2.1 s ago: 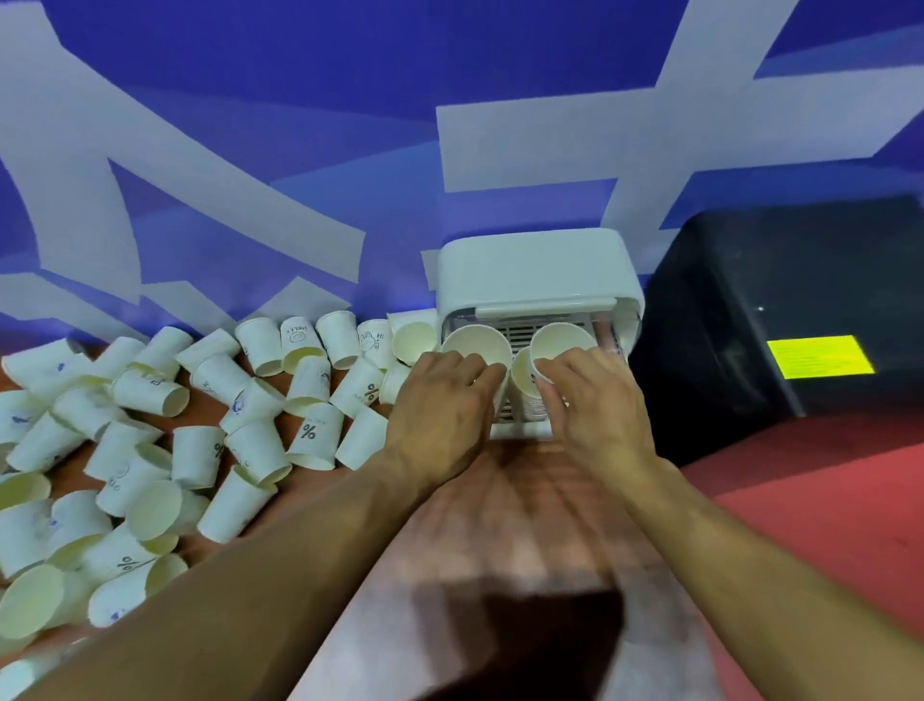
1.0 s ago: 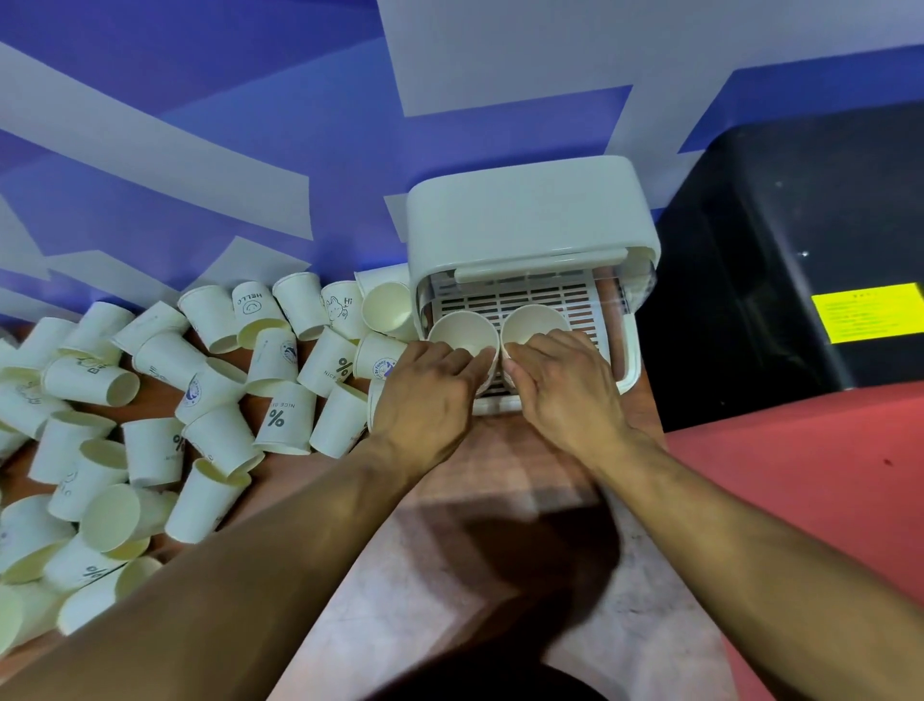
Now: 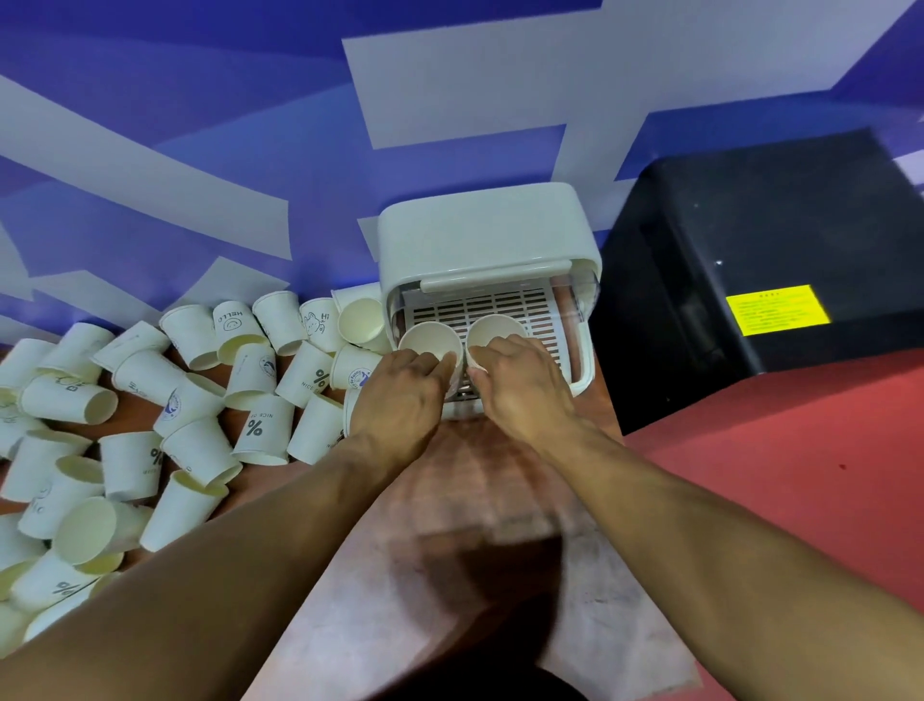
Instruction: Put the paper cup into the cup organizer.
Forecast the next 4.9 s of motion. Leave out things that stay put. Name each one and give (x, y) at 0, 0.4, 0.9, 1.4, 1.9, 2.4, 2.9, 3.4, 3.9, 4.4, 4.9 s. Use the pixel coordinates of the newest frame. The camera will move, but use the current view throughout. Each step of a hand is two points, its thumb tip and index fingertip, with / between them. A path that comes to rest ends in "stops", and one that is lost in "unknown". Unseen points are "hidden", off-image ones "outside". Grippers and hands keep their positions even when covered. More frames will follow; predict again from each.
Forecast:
paper cup with percent sign: (264, 429) (264, 429) (264, 429) (264, 429) (264, 429) (257, 429) (228, 460) (211, 460) (301, 373) (404, 324) (421, 329)
white paper cup: (316, 429) (316, 429) (316, 429) (316, 429) (316, 429) (306, 436) (276, 471) (273, 463) (406, 363) (505, 304) (496, 338)
left hand: (429, 391)/(442, 361) (414, 388)/(415, 362) (289, 408)/(283, 375) (218, 425)/(218, 393) (234, 453)/(253, 416) (240, 447)/(259, 415) (189, 444)/(202, 419) (215, 499)/(206, 474) (307, 422)/(307, 411) (394, 365)/(412, 354) (416, 379)/(428, 362)
right hand: (476, 373)/(480, 370) (430, 364)/(429, 337) (298, 399)/(294, 363) (248, 407)/(245, 371) (286, 441)/(300, 400) (280, 460)/(295, 401) (221, 486)/(209, 423) (194, 520)/(217, 434) (396, 403)/(385, 377) (501, 345)/(493, 339) (488, 366)/(493, 378)

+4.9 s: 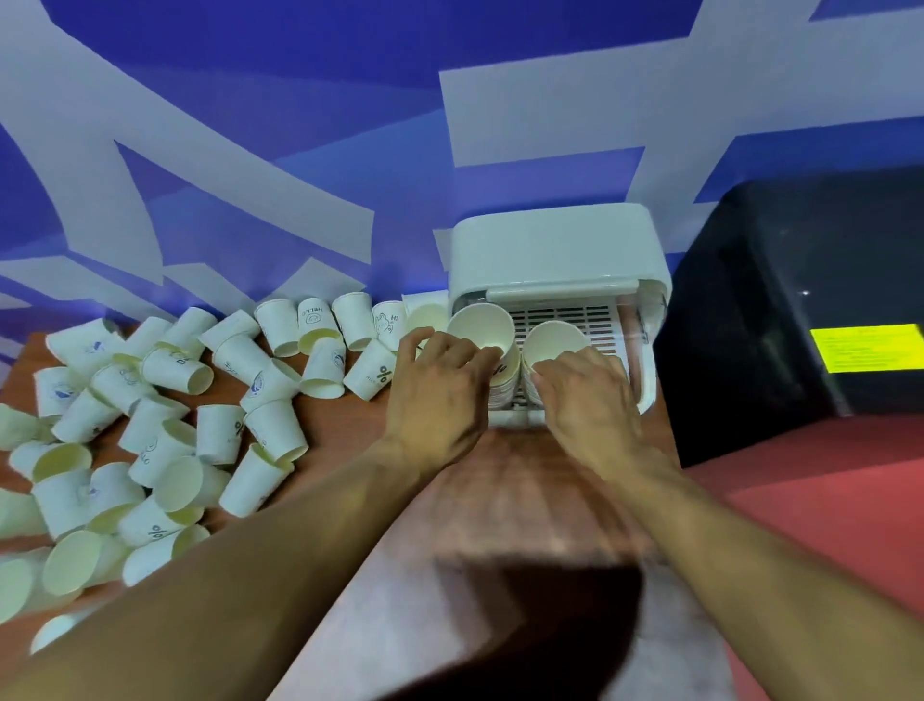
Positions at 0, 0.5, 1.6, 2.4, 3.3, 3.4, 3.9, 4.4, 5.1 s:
paper cup with percent sign: (482, 335) (488, 360) (488, 361) (488, 361) (488, 361) (488, 361) hidden hidden hidden
paper cup with blue logo: (416, 369) (416, 369) (416, 369) (420, 366) (387, 388) (384, 385) (444, 351) (478, 318) (479, 340)
white paper cup with blue print: (418, 413) (418, 413) (418, 413) (400, 424) (408, 423) (408, 417) (529, 378) (589, 323) (555, 344)
left hand: (473, 382)/(486, 367) (492, 400)/(503, 386) (372, 429)/(371, 418) (392, 369)/(401, 367) (375, 392)/(369, 352) (372, 390)/(362, 344) (454, 378)/(458, 366) (492, 348)/(498, 335) (491, 367)/(496, 362)
right hand: (544, 377)/(548, 390) (539, 378)/(533, 389) (407, 430)/(400, 404) (423, 438)/(410, 414) (426, 477)/(423, 469) (437, 479)/(428, 465) (520, 445)/(518, 427) (579, 352)/(574, 329) (553, 387)/(544, 376)

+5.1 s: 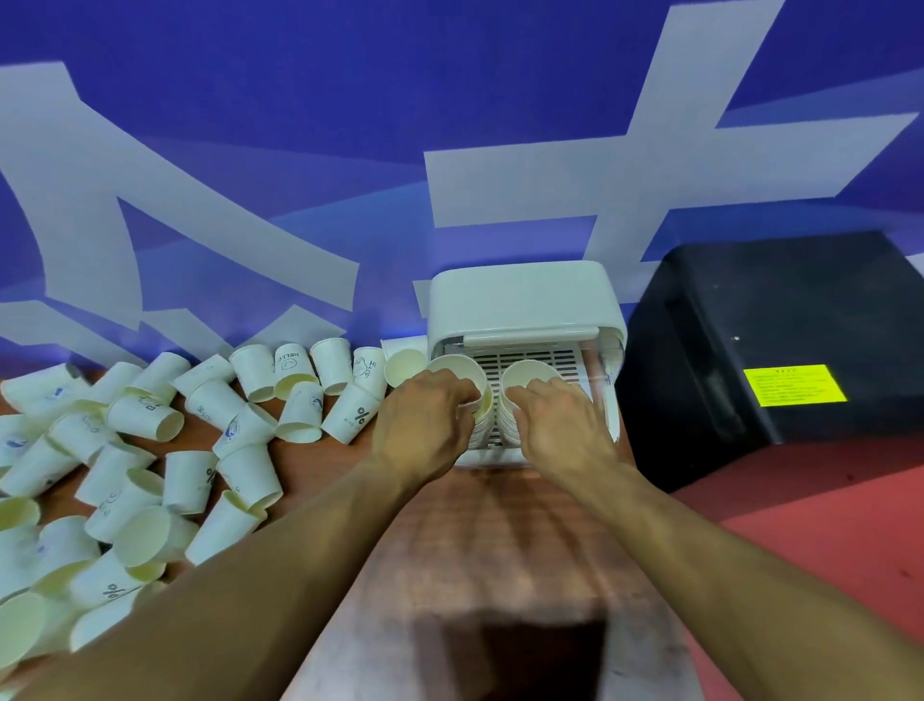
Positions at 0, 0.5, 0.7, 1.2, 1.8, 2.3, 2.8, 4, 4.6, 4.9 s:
paper cup with percent sign: (351, 413) (351, 413) (351, 413) (351, 413) (351, 413) (351, 413) (361, 404) (360, 440) (348, 382) (414, 346)
paper cup with percent sign: (406, 369) (406, 369) (406, 369) (406, 369) (406, 369) (406, 369) (406, 369) (406, 380) (392, 369) (482, 343)
left hand: (470, 406)/(474, 402) (468, 408)/(468, 416) (474, 409)/(471, 419) (463, 434)/(471, 433) (469, 425)/(480, 405) (369, 449)/(371, 427) (336, 415)/(335, 397) (332, 444)/(328, 437) (324, 399)/(322, 408) (408, 386)/(408, 383)
right hand: (527, 424)/(518, 414) (510, 415)/(500, 404) (510, 419)/(501, 403) (519, 432)/(505, 409) (513, 432)/(500, 400) (403, 443)/(387, 420) (367, 427)/(370, 404) (388, 440)/(389, 414) (394, 402)/(375, 389) (492, 382)/(477, 336)

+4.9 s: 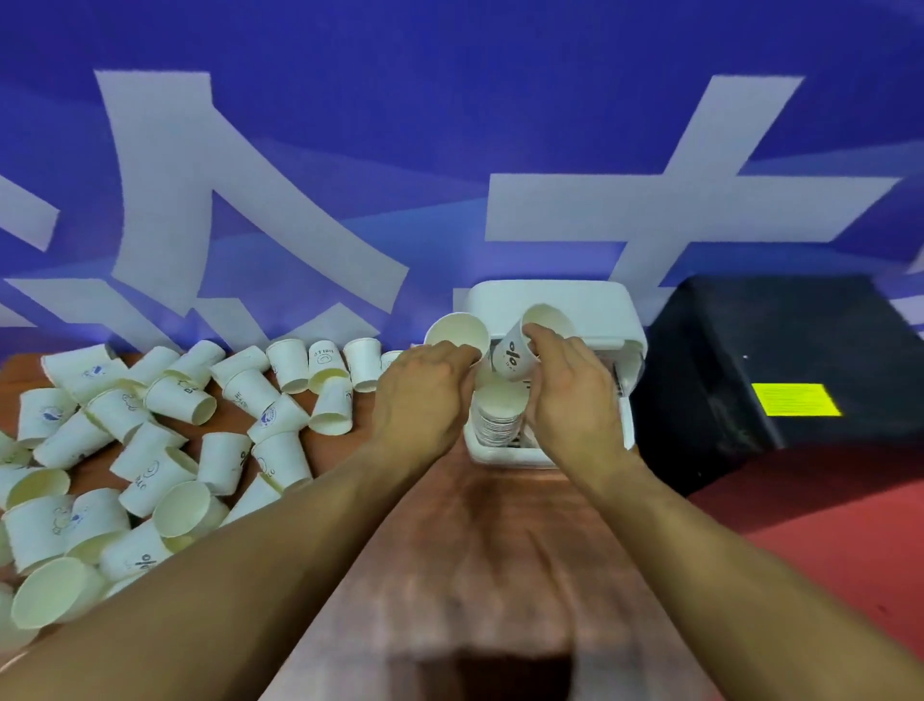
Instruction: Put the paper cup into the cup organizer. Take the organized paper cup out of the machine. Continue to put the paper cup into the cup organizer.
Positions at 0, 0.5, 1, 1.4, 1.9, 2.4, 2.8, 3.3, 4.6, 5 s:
paper cup with percent sign: (459, 344) (517, 358) (505, 376) (504, 383) (507, 380) (501, 392) (510, 376) (510, 353) (503, 348) (503, 348)
paper cup with percent sign: (528, 343) (587, 362) (568, 385) (561, 385) (556, 379) (559, 389) (564, 372) (562, 353) stops
stack of paper cups: (497, 415) (497, 415) (497, 415) (497, 415) (497, 415) (499, 404) (508, 388) (509, 366) (500, 370) (500, 370)
stack of paper cups: (546, 410) (546, 410) (546, 410) (546, 410) (546, 410) (552, 406) (558, 391) (555, 374) stops
left hand: (467, 372)/(467, 370) (534, 378)/(528, 381) (505, 400)/(512, 398) (495, 420)/(515, 409) (512, 412)/(524, 391) (516, 432)/(484, 398) (528, 405)/(495, 377) (531, 370)/(489, 344) (508, 404)/(482, 390) (394, 446)/(378, 416)
right hand: (545, 371)/(534, 330) (597, 405)/(577, 368) (575, 426)/(553, 403) (555, 411)/(532, 372) (548, 410)/(532, 382) (539, 428)/(572, 379) (540, 416)/(562, 372) (535, 386)/(552, 364) (514, 406)/(538, 385) (408, 434)/(416, 403)

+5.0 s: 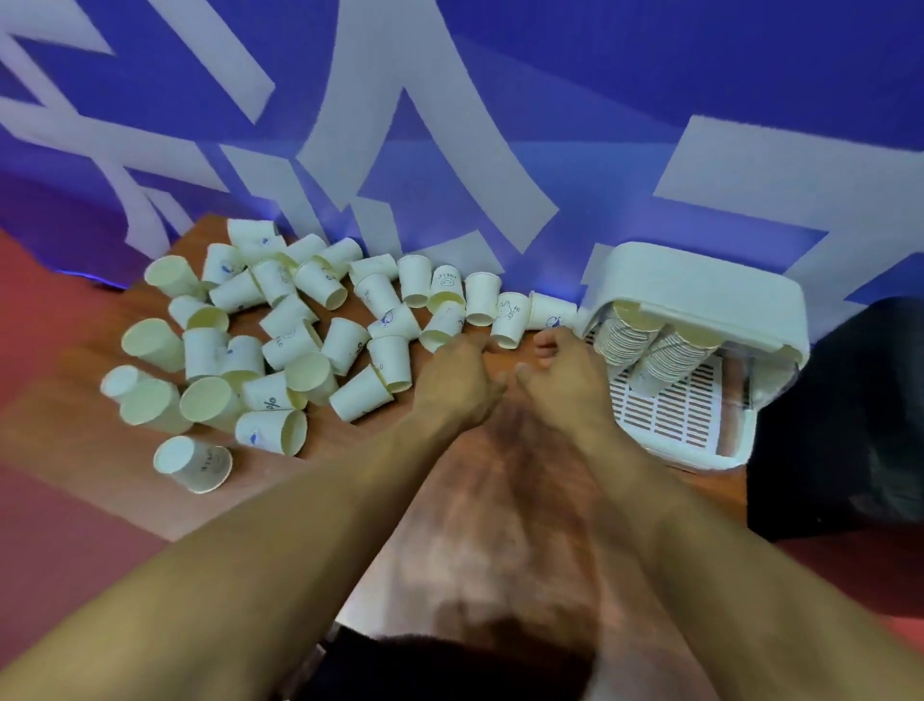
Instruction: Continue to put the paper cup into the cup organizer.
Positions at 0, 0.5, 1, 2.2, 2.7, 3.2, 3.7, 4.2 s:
paper cup with blue logo: (270, 432) (270, 432) (274, 425) (378, 404) (582, 374) (607, 384) (599, 394) (602, 393)
white paper cup with blue print: (312, 376) (312, 376) (308, 374) (405, 356) (648, 374) (664, 394) (649, 408) (650, 400)
left hand: (504, 372)/(495, 341) (293, 420)/(296, 405) (267, 448)/(280, 426) (359, 424)/(348, 428) (601, 398)/(592, 398) (606, 408)/(608, 409) (605, 412)/(604, 417) (613, 407)/(609, 401)
right hand: (520, 366)/(534, 341) (325, 396)/(333, 370) (274, 418)/(277, 393) (394, 373)/(388, 368) (655, 401)/(661, 373) (662, 415)/(654, 401) (636, 424)/(636, 417) (634, 417)/(640, 403)

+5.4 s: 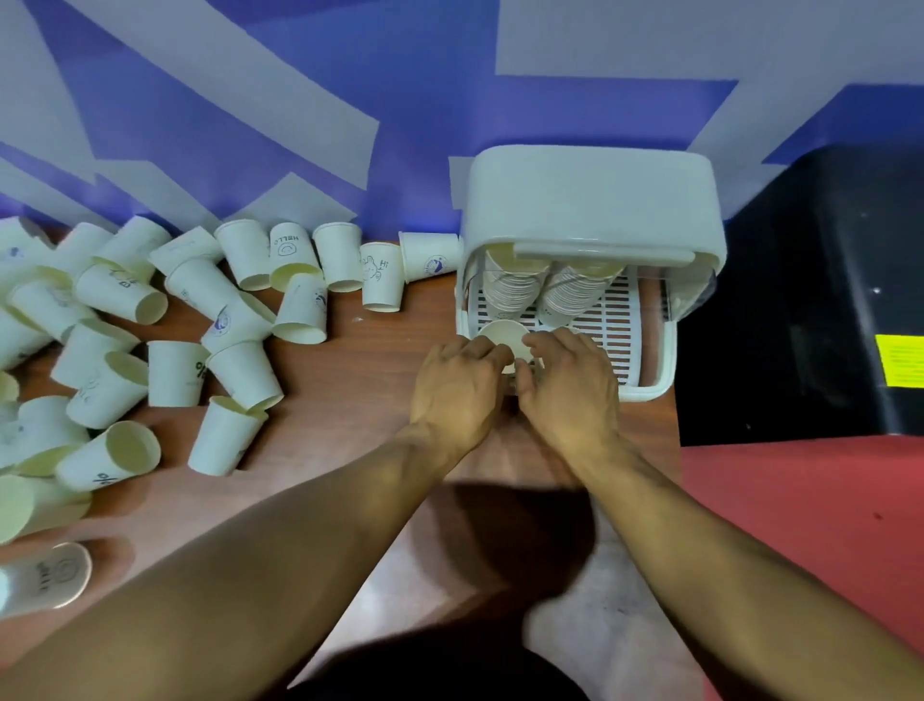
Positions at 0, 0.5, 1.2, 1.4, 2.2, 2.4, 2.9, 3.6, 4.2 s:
white paper cup: (225, 437) (225, 437) (255, 426) (266, 423) (245, 360) (273, 339) (471, 311) (501, 346) (503, 344)
white paper cup with drawing: (245, 374) (245, 374) (242, 374) (250, 373) (303, 320) (352, 300) (585, 304) (567, 348) (564, 349)
left hand: (500, 376)/(505, 363) (273, 432)/(271, 412) (211, 441)/(215, 394) (235, 437)/(233, 395) (220, 382)/(223, 395) (263, 381)/(266, 382) (495, 352)/(494, 339) (516, 368)/(518, 367) (508, 363)/(516, 361)
right hand: (526, 366)/(531, 344) (317, 415)/(319, 384) (217, 393)/(197, 341) (226, 394)/(199, 344) (274, 359)/(277, 353) (317, 359)/(325, 351) (573, 354)/(576, 348) (554, 375)/(559, 372) (542, 363)/(545, 366)

